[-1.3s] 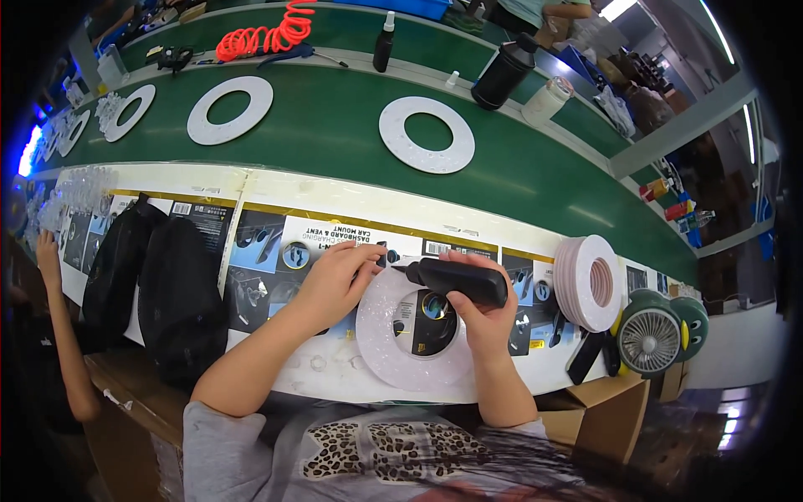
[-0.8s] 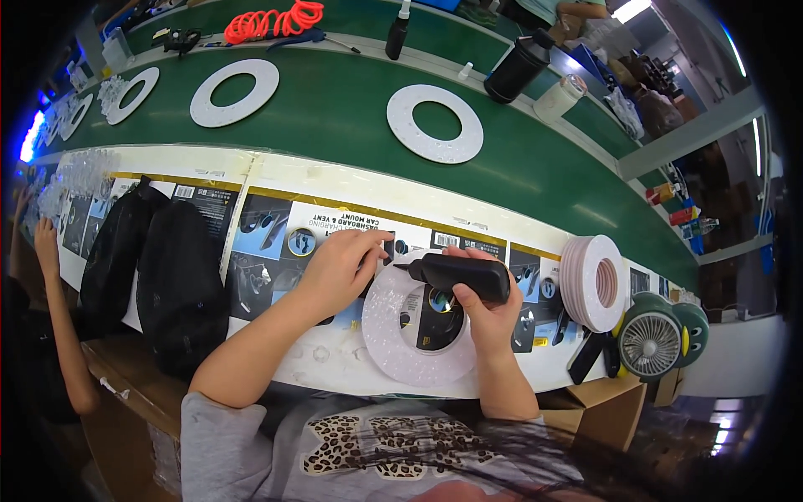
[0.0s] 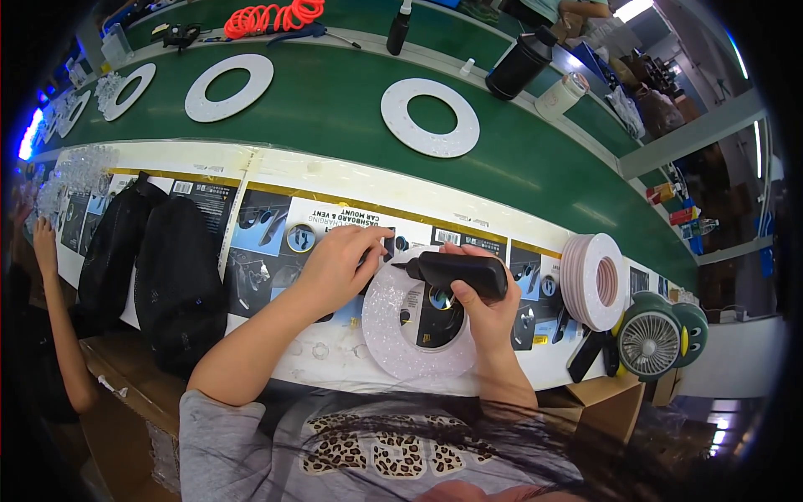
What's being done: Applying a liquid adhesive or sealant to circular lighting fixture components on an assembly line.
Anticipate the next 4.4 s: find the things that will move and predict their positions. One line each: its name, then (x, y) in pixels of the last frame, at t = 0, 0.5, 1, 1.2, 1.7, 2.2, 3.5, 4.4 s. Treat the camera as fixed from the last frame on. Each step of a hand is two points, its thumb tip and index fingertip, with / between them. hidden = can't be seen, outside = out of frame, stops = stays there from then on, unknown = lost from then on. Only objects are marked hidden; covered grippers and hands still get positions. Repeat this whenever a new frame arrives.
black glue bottle with nozzle: (457, 274) (458, 275) (461, 272) (480, 262) (494, 230) (480, 255) (459, 292) (444, 293)
left hand: (376, 252)/(390, 234) (376, 253)/(390, 234) (376, 252)/(389, 234) (373, 247)/(386, 231) (365, 229)/(374, 219) stops
right hand: (450, 285)/(464, 246) (450, 284)/(464, 245) (455, 280)/(469, 242) (488, 266)/(495, 236) (546, 218)/(523, 207) (535, 216)/(491, 235) (515, 246)/(470, 274) (491, 246)/(448, 275)

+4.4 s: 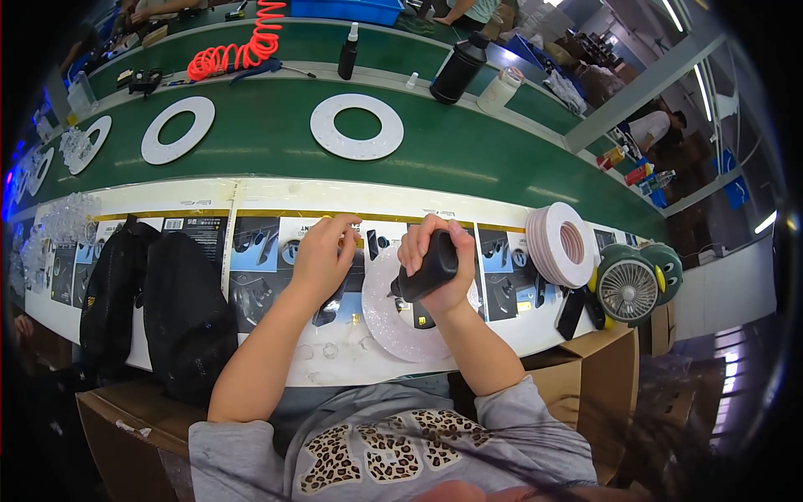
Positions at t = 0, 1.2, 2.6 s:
black glue bottle with nozzle: (428, 267) (397, 255) (445, 307)
right hand: (457, 220)/(428, 252) (422, 205)/(396, 240) (485, 271)/(448, 300)

